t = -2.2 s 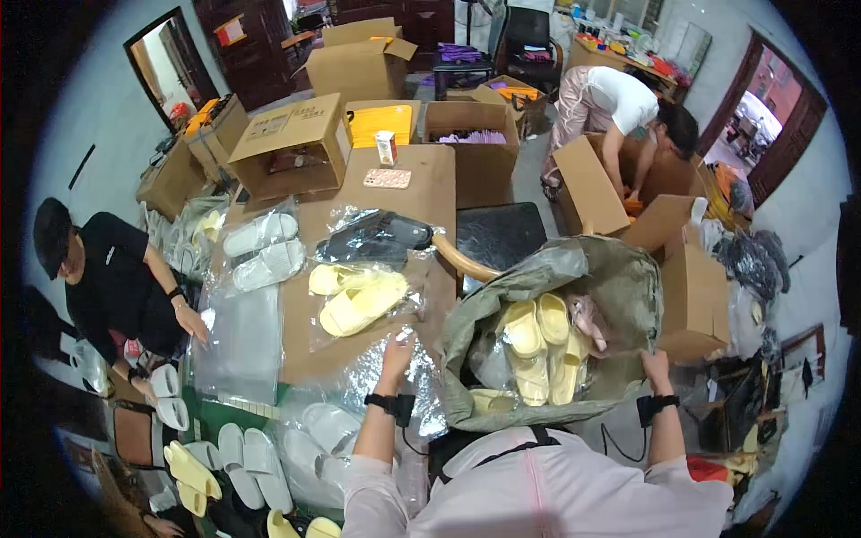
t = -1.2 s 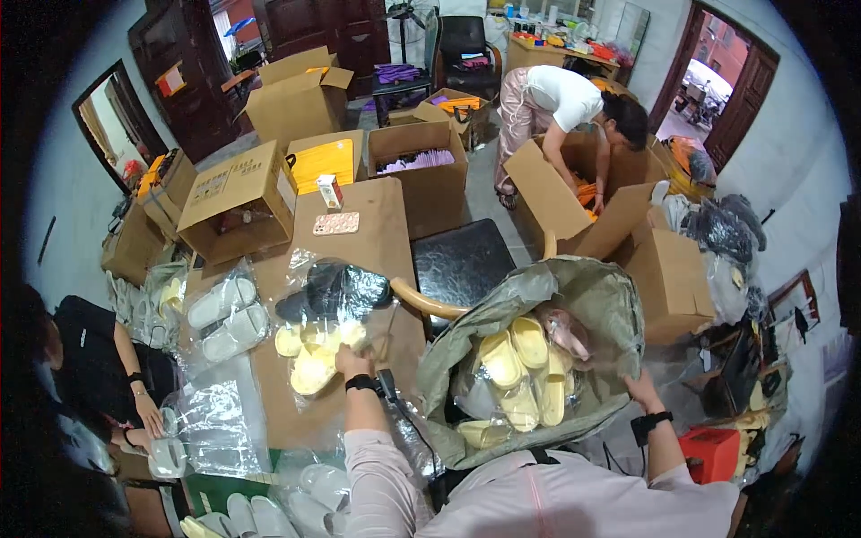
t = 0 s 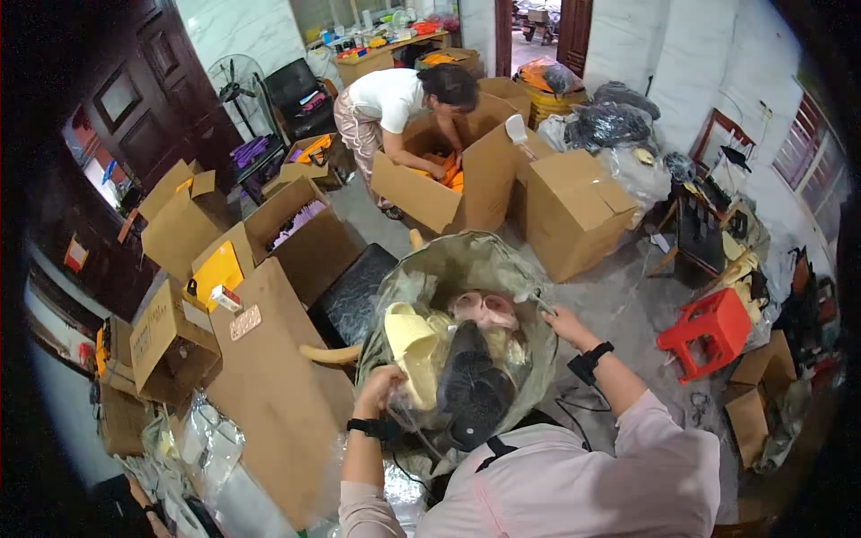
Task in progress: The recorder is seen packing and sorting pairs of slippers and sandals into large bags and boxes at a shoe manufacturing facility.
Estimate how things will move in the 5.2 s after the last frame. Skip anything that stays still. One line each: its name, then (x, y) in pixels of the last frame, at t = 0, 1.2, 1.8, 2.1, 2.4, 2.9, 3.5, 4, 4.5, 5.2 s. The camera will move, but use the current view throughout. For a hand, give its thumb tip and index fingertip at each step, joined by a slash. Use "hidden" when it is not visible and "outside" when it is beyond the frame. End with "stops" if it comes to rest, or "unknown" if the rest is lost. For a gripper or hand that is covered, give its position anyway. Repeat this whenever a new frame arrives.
large green woven sack: (460, 343) (448, 337) (445, 334) (443, 328) (440, 346) (456, 345) (444, 339) stops
bagged yellow and black slippers: (447, 370) (459, 336) (448, 318) (448, 310) (448, 348) stops
clear plastic bag: hidden hidden (383, 537) (383, 537) (383, 537) (383, 537) (390, 536) outside outside outside
left hand: (402, 371)/(404, 376) (398, 422)/(359, 411) (401, 435)/(383, 441) (447, 435)/(408, 452) (454, 445)/(424, 445) (438, 481)/(411, 480) outside outside outside outside
right hand: (540, 315)/(541, 316) (526, 285)/(537, 276) (444, 341)/(427, 320) (443, 322)/(435, 312) (422, 361)/(416, 341) (469, 400)/(458, 384) outside (420, 533)/outside outside outside/(359, 534)

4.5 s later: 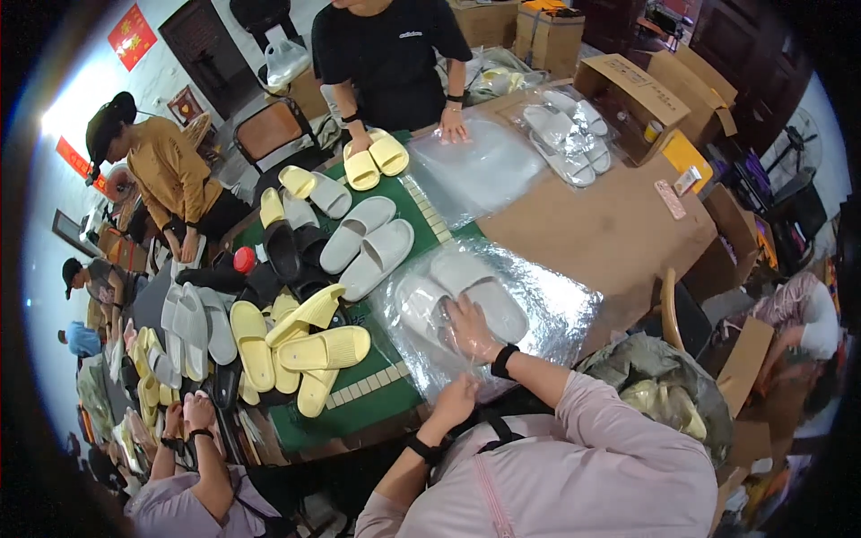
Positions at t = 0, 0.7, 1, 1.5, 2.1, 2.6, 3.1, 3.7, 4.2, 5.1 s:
pair of light gray slippers: (460, 301) (496, 337) (570, 301) (594, 235) stops
clear plastic bag: (460, 320) (489, 333) (567, 317) (599, 250) stops
stack of clear plastic bags: (518, 309) (518, 309) (518, 309) (518, 309) (466, 322) (460, 325) (449, 329) (436, 313) stops
pair of yellow slippers: (316, 334) (316, 334) (316, 334) (316, 334) (316, 334) (316, 334) (316, 334) (328, 330) (426, 306) (463, 326)
left hand: (473, 385)/(467, 381) (541, 403)/(541, 402) (573, 405)/(588, 374) (498, 379)/(496, 363) (459, 397)/(445, 376) (452, 398)/(443, 382) (391, 382)/(374, 369) (352, 330)/(333, 318) (405, 319)/(432, 303) (449, 383)/(444, 376)
right hand: (449, 326)/(452, 302) (537, 372)/(564, 337) (609, 355)/(622, 342) (562, 322)/(571, 295) (547, 294)/(554, 266) (532, 303)/(533, 297) (481, 355)/(474, 337) (470, 382)/(464, 364) (469, 378)/(464, 369) (457, 349)/(452, 336)

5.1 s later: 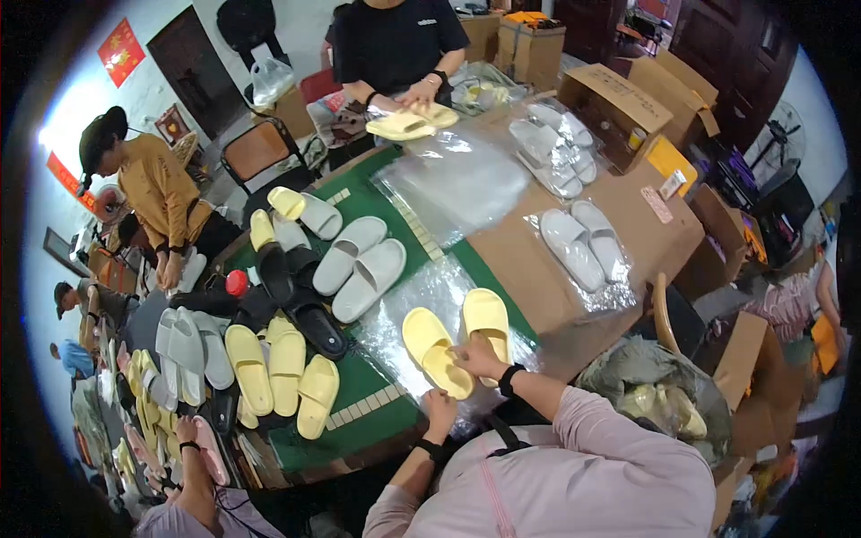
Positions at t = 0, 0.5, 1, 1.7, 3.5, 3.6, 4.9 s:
pair of yellow slippers: (460, 342) (469, 323) (506, 376) (504, 383) (474, 341) (473, 338) (564, 232)
clear plastic bag: (444, 343) (432, 340) (433, 330) (435, 333) (464, 341) (463, 340) (567, 245)
left hand: (449, 398)/(443, 391) (471, 410)/(462, 385) (460, 403)/(459, 387) (448, 374)/(442, 354) (476, 352)/(479, 327) (484, 354)/(487, 328) (465, 409)/(466, 393)
right hand: (456, 364)/(450, 352) (460, 337)/(466, 326) (520, 380)/(513, 376) (509, 389)/(503, 387) (494, 370)/(485, 352) (496, 369)/(488, 352) (511, 355)/(511, 343)

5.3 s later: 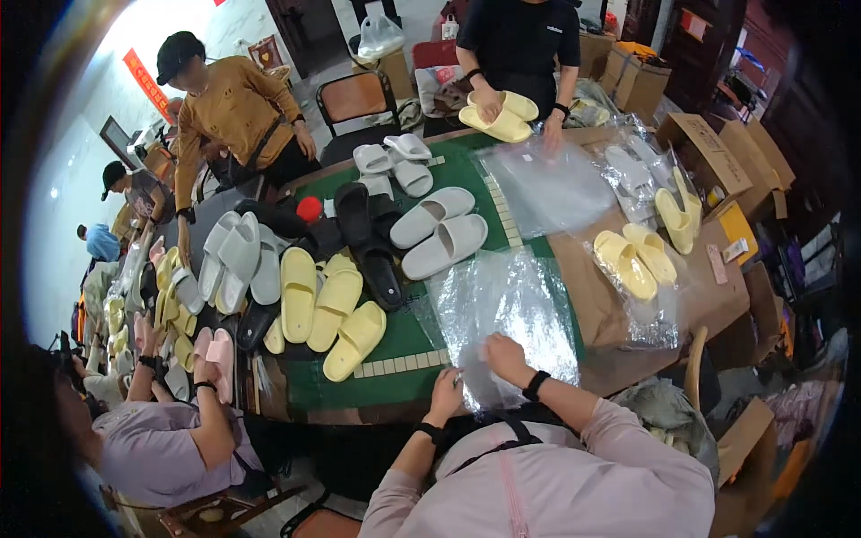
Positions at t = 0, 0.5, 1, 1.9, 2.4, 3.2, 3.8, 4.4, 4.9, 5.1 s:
pair of pink slippers: (213, 360) (213, 360) (213, 360) (213, 360) (343, 377) (474, 325) (524, 322) (547, 301) (565, 345) (567, 359)
clear plastic bag: hidden hidden hidden hidden hidden (507, 331) (510, 333) (492, 338) (491, 324) (492, 323)
single yellow slipper: (297, 295) (297, 295) (307, 284) (312, 279) (317, 284) stops
left hand: (461, 379)/(462, 371) (339, 325)/(315, 314) (317, 285)/(314, 283) (343, 315)/(337, 306) (346, 369)/(331, 372) (432, 330)/(452, 327) (489, 392)/(488, 386) (503, 396)/(504, 384) (495, 398)/(503, 375) (485, 387)/(492, 372)
right hand: (489, 348)/(493, 348) (472, 377)/(476, 361) (480, 389)/(480, 367) (482, 395)/(475, 367) (485, 401)/(477, 368) (496, 383)/(495, 359) (493, 353)/(495, 335) (541, 322)/(541, 311) (549, 369)/(550, 364) (559, 371)/(552, 364)

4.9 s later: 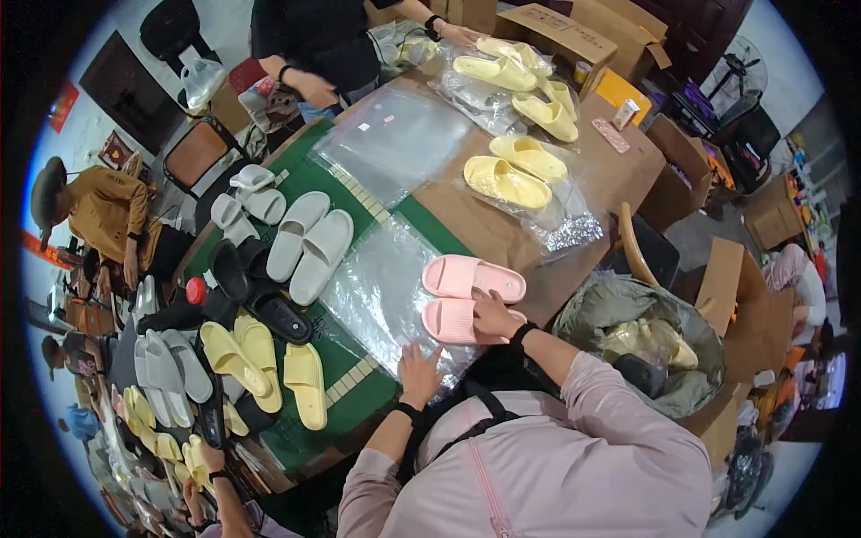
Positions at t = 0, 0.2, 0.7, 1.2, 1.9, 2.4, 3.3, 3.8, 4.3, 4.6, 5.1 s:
pair of pink slippers: (472, 299) (474, 319) (482, 363) (498, 362) (489, 366) (487, 359) (470, 350) (478, 351) (493, 320) (477, 307) (461, 299)
clear plastic bag: (401, 307) (401, 305) (409, 301) (413, 299) (401, 292) (401, 296) (408, 308) (404, 293) (419, 293) (431, 263) (459, 270)
left hand: (444, 372)/(440, 348) (429, 367)/(427, 350) (426, 351)/(420, 349) (428, 356)/(418, 339) (409, 343)/(408, 343) (411, 343)/(407, 346) (400, 354)/(397, 347) (417, 342)/(410, 325) (446, 334)/(442, 311) (453, 342)/(452, 314) (426, 333)/(417, 306)
right hand: (480, 320)/(479, 314) (485, 321)/(476, 318) (489, 360)/(482, 363) (504, 360)/(495, 362) (496, 361)/(484, 362) (489, 353)/(479, 355) (479, 342)/(471, 341) (485, 347)/(475, 350) (489, 342)/(490, 336) (468, 342)/(476, 337) (451, 327)/(455, 318)

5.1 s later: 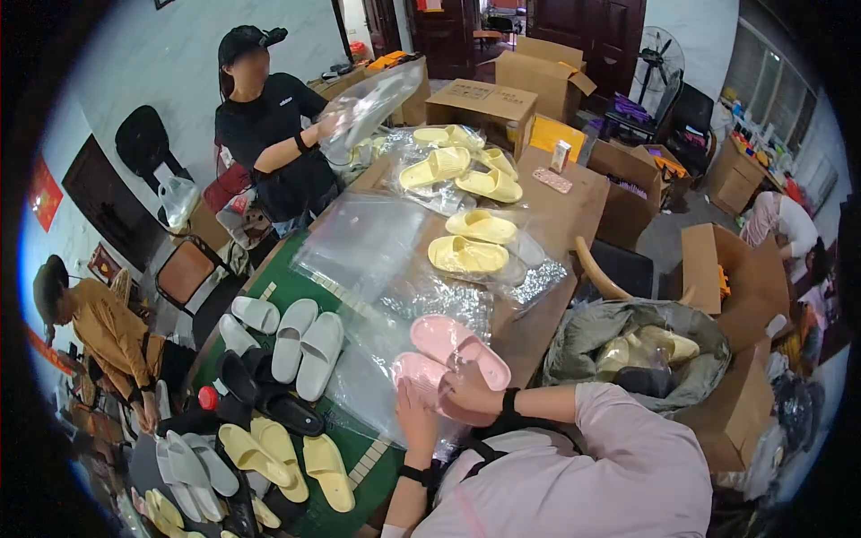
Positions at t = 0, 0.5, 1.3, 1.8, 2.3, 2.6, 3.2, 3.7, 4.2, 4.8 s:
stack of clear plastic bags: (390, 370) (390, 370) (390, 370) (390, 370) (390, 370) (406, 372) (403, 381) stops
pair of pink slippers: (451, 367) (459, 365) (436, 362) (441, 305) (462, 221) stops
clear plastic bag: (444, 343) (456, 348) (436, 364) (444, 316) (470, 228) stops
pair of yellow slippers: (309, 467) (309, 467) (309, 467) (309, 467) (309, 467) (309, 467) (309, 467) (307, 466) (310, 448) (396, 380)
left hand: (425, 403)/(411, 381) (455, 421)/(442, 389) (449, 390)/(446, 369) (428, 399)/(419, 388) (448, 429)/(438, 416) (446, 431)/(440, 416) (430, 442)/(426, 428) (351, 471)/(328, 474) (332, 439)/(332, 437) (430, 397)/(425, 386)
right hand: (447, 393)/(449, 384) (448, 384)/(453, 374) (463, 379)/(452, 358) (460, 273)/(451, 262) (486, 241)/(494, 214) (454, 362)/(448, 332) (425, 415)/(421, 404) (445, 428)/(428, 416) (451, 434)/(429, 420) (454, 432)/(433, 419)

